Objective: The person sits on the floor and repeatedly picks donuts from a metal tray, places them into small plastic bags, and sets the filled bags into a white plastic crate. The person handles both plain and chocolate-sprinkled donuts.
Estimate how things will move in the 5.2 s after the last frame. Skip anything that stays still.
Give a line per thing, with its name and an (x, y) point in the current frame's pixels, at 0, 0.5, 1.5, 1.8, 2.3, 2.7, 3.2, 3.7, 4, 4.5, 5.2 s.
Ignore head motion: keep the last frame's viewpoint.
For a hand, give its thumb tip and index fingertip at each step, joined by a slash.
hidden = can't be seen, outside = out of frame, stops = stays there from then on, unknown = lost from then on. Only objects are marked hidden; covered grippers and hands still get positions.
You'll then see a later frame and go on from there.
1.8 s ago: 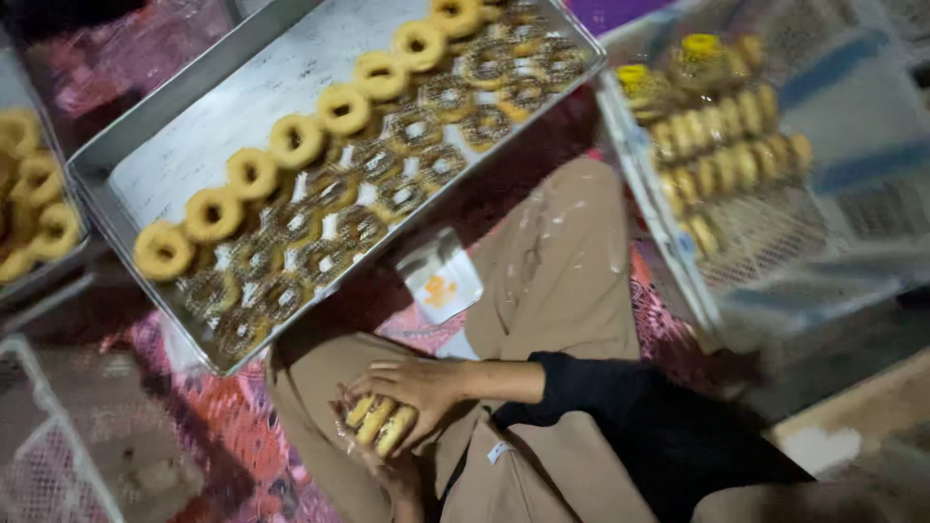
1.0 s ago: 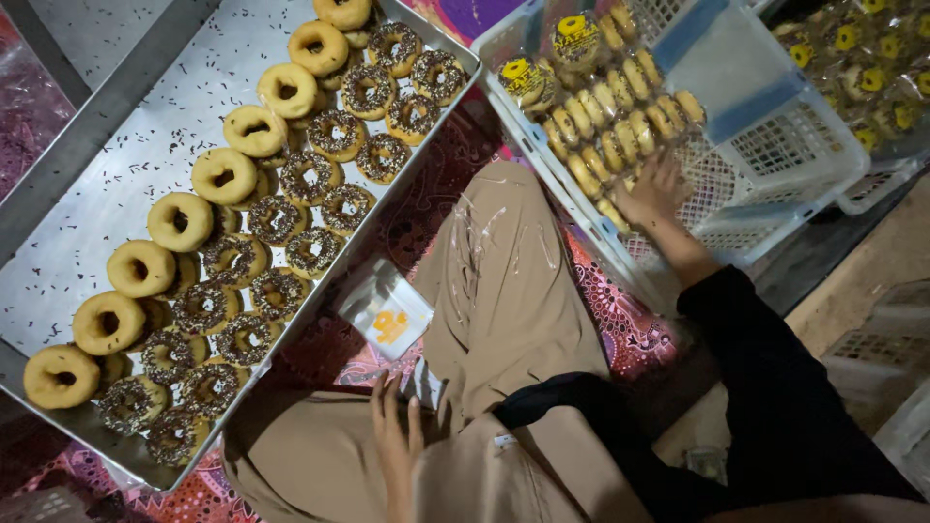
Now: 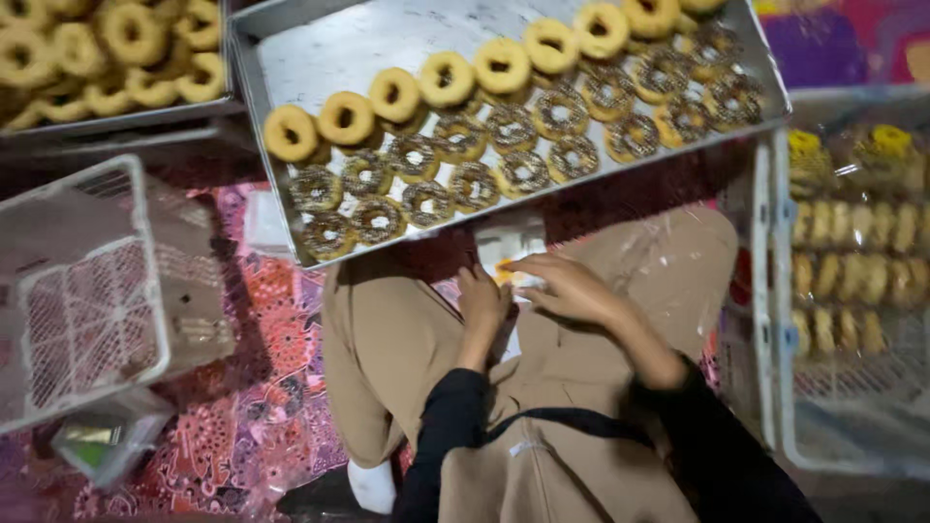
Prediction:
chocolate-sprinkled donut: (346, 118) (346, 118) (351, 118) (393, 177) (449, 298) (438, 303) (528, 390) (433, 360) (436, 324) (446, 277) (457, 277)
clear bag with yellow logo: (509, 269) (516, 271) (337, 348) (333, 315) (443, 296) (435, 301) (529, 388) (435, 355) (435, 319) (446, 277) (457, 277)
clear bag with yellow logo: hidden hidden hidden hidden hidden hidden (510, 270) (510, 270) (510, 270) (514, 273) (477, 279)
left hand: (506, 287)/(475, 271) (498, 266)/(479, 270) (286, 359)/(295, 345) (296, 327)/(318, 300) (397, 292)/(404, 255) (433, 305)/(427, 249) (491, 367)/(484, 357) (439, 364)/(429, 349) (396, 291)/(400, 291) (431, 285)/(422, 296) (460, 297)/(431, 271)
right hand: (541, 292)/(534, 277) (512, 257)/(510, 251) (338, 148)/(362, 93) (381, 212)/(384, 154) (483, 331)/(478, 289) (506, 311)/(501, 304) (532, 344)/(521, 331) (546, 318)/(526, 288) (459, 312)/(450, 285) (511, 260)/(510, 243) (487, 344)/(471, 307)

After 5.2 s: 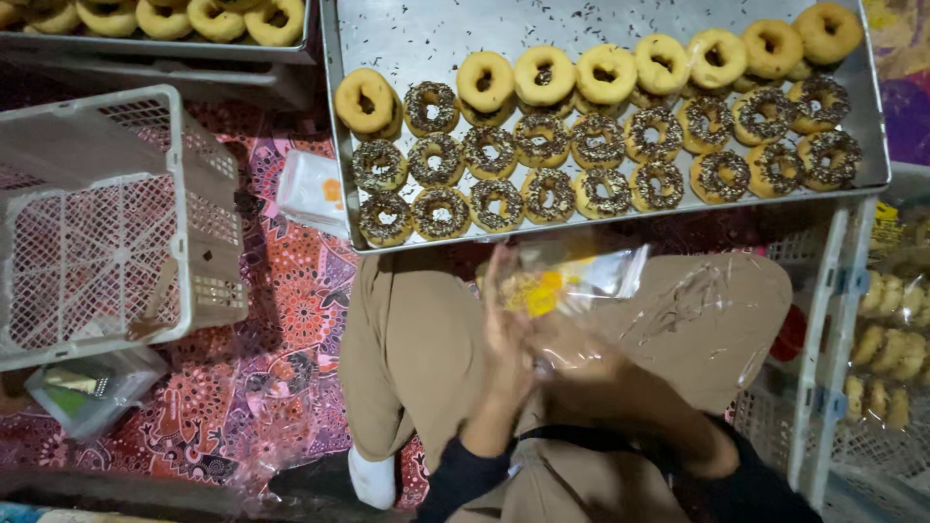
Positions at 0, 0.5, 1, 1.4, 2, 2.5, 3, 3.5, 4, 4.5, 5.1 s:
chocolate-sprinkled donut: (485, 80) (495, 93) (494, 310) (599, 437) (525, 412) (467, 338) (496, 281) (493, 280) stops
clear bag with yellow logo: (541, 293) (384, 317) (494, 307) (595, 430) (523, 403) (467, 340) (496, 281) (493, 280) stops
clear bag with yellow logo: hidden (561, 279) (561, 279) (561, 279) (561, 279) (561, 279) (561, 279) (557, 278) (561, 279) (624, 300) (572, 357)
left hand: (521, 311)/(491, 276) (350, 313)/(365, 296) (461, 300)/(456, 253) (544, 371)/(555, 350) (493, 366)/(499, 359) (449, 349)/(441, 356) (485, 293)/(481, 268) (512, 298)/(505, 272) (516, 276)/(505, 262) (548, 308)/(569, 283) (537, 345)/(548, 361)
right hand: (534, 363)/(522, 319) (489, 130)/(512, 74) (542, 348)/(537, 311) (602, 405)/(590, 388) (631, 340)/(617, 305) (488, 342)/(490, 347) (562, 274)/(590, 276) (538, 279)/(550, 265) (554, 261)/(555, 259) (639, 311)/(648, 302) (555, 404)/(553, 386)

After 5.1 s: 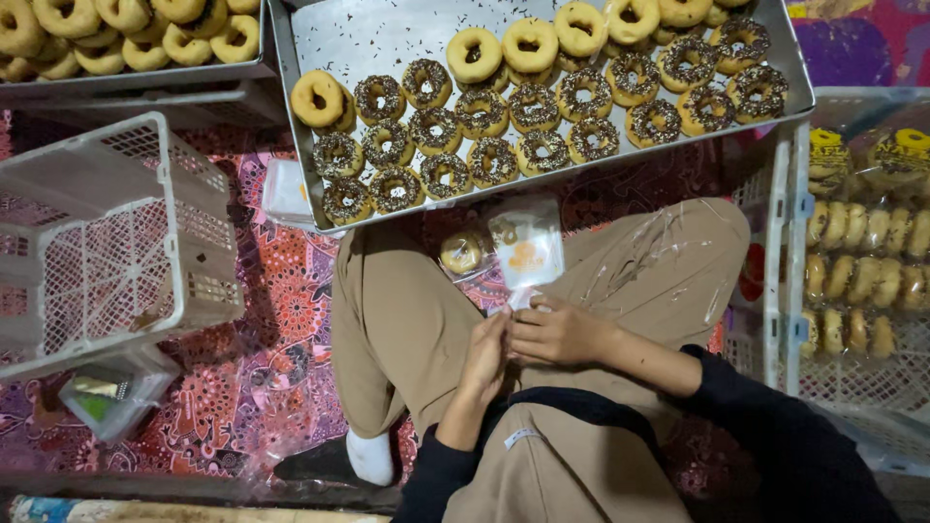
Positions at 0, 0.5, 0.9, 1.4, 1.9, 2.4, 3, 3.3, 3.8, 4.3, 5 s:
chocolate-sprinkled donut: (474, 54) (474, 54) (474, 54) (474, 54) (474, 54) (459, 62) (480, 255) (529, 284) (548, 314) (442, 307) (462, 253)
clear bag with yellow logo: (520, 305) (538, 321) (517, 320) (576, 284) (537, 254) (361, 261) (480, 257) (528, 293) (544, 322) (443, 302) (462, 253)
left hand: (503, 308)/(515, 321) (487, 296)/(506, 294) (497, 303)/(513, 309) (566, 289)/(565, 283) (501, 247)/(505, 220) (323, 255)/(336, 235) (455, 238)/(448, 191) (493, 279)/(487, 252) (537, 356)/(521, 337) (408, 263)/(409, 266) (455, 258)/(437, 249)
right hand: (516, 355)/(512, 338) (548, 332)/(534, 302) (515, 347)/(512, 311) (594, 314)/(581, 296) (547, 319)/(537, 260) (462, 95)/(461, 41) (522, 289)/(521, 265) (545, 321)/(540, 308) (556, 358)/(543, 337) (474, 294)/(465, 258) (470, 255)/(487, 248)

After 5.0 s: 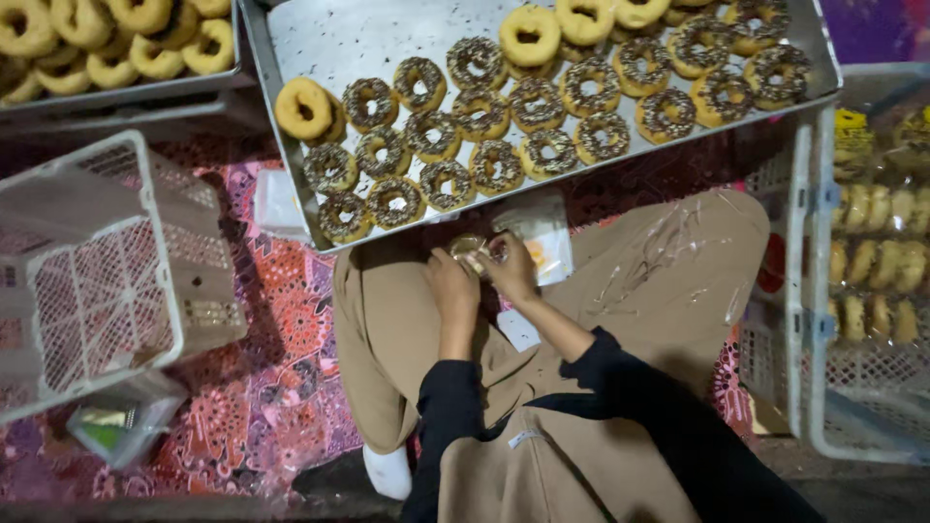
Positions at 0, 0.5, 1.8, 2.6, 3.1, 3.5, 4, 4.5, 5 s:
chocolate-sprinkled donut: hidden (470, 267) (512, 287) outside outside outside hidden hidden hidden
chocolate-sprinkled donut: (468, 259) (470, 260) (511, 300) outside outside outside hidden hidden hidden
chocolate-sprinkled donut: (468, 253) (470, 251) (508, 316) outside outside outside hidden hidden hidden
clear bag with yellow logo: hidden (470, 267) (512, 287) outside outside outside hidden hidden hidden
clear bag with yellow logo: (468, 259) (470, 260) (511, 300) outside outside outside hidden hidden hidden
clear bag with yellow logo: (468, 253) (469, 251) (506, 316) outside outside outside hidden hidden hidden
left hand: (461, 258)/(442, 250) (455, 247)/(451, 251) (488, 311)/(493, 282) (503, 312)/(514, 272) (442, 309)/(473, 293) (468, 309)/(498, 298) (524, 295)/(498, 262) (539, 288)/(513, 261) (563, 260)/(521, 207)
right hand: (476, 253)/(494, 245) (468, 247)/(485, 231) (527, 351)/(551, 264) outside (929, 366)/(888, 349) (880, 332)/(851, 311) (562, 252)/(575, 237) (573, 220)/(587, 217) (587, 251)/(575, 207)

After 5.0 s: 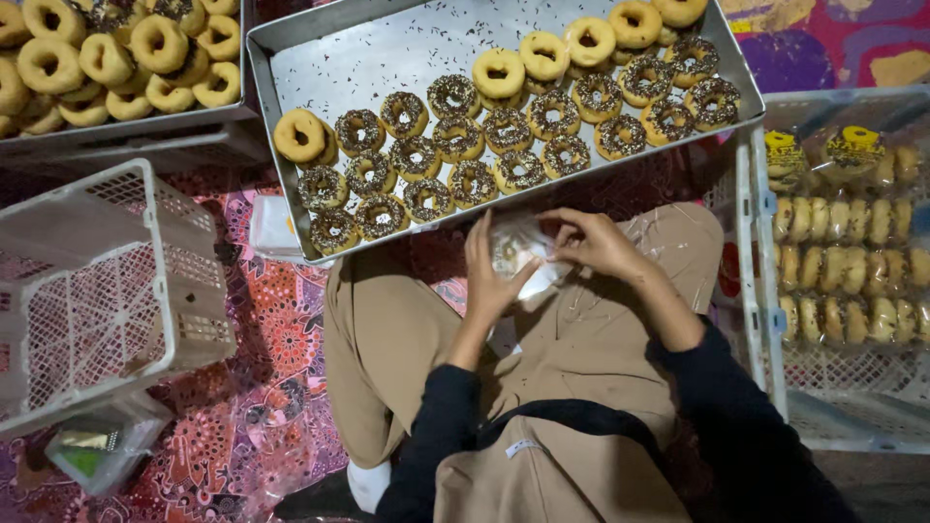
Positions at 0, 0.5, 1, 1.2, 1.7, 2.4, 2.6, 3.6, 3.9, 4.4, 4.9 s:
chocolate-sprinkled donut: (497, 73) (497, 73) (497, 73) (497, 73) (471, 129) (487, 286) (535, 380) (416, 298) (435, 323) (437, 261) (447, 270)
clear bag with yellow logo: (523, 256) (525, 286) (518, 233) (428, 243) (361, 253) (486, 293) (533, 375) (416, 298) (435, 323) (437, 261) (447, 270)
clear bag with yellow logo: hidden hidden hidden hidden (511, 259) (511, 259) (511, 259) (511, 259) (511, 259) (511, 259) (549, 285)
left hand: (536, 267)/(495, 219) (527, 261)/(536, 268) (522, 305)/(508, 275) (369, 239)/(383, 220) (320, 248)/(336, 230) (446, 288)/(433, 256) (491, 325)/(494, 308) (392, 311)/(391, 316) (416, 327)/(412, 337) (457, 263)/(444, 260) (550, 270)/(556, 271)
right hand: (557, 258)/(544, 219) (546, 286)/(535, 262) (485, 286)/(485, 243) (461, 257)/(446, 226) (482, 147)/(487, 106) (511, 337)/(496, 324) (539, 347)/(510, 310) (437, 299)/(438, 302) (477, 302)/(484, 312) (555, 239)/(561, 233) (546, 282)/(530, 220)

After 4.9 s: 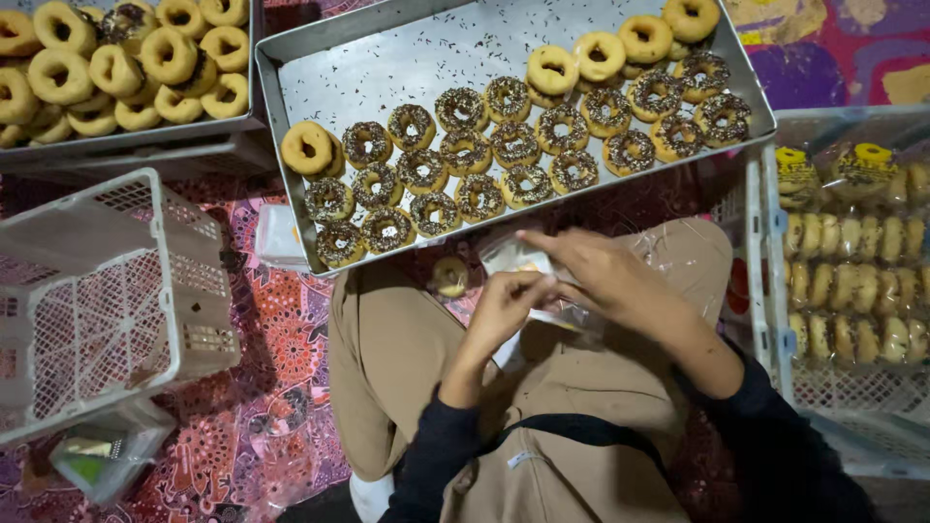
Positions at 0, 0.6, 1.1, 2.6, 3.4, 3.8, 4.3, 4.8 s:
chocolate-sprinkled donut: (552, 68) (552, 68) (552, 68) (535, 400) (431, 309) (446, 294) (452, 268) (452, 268)
clear bag with yellow logo: (549, 298) (560, 284) (384, 269) (533, 402) (431, 309) (446, 295) (452, 268) (452, 268)
clear bag with yellow logo: hidden (516, 274) (516, 274) (516, 274) (516, 274) (515, 284) (533, 267) (386, 255)
left hand: (550, 282)/(557, 283) (565, 301)/(576, 292) (337, 259)/(349, 253) (513, 379)/(503, 368) (403, 308)/(399, 312) (426, 311)/(419, 319) (538, 287)/(545, 291) (327, 280)/(341, 264)
right hand: (546, 294)/(530, 233) (569, 337)/(565, 306) (500, 139)/(523, 133) (547, 367)/(524, 347) (451, 317)/(450, 307) (511, 276)/(512, 270) (542, 304)/(533, 285) (555, 91)/(589, 52)

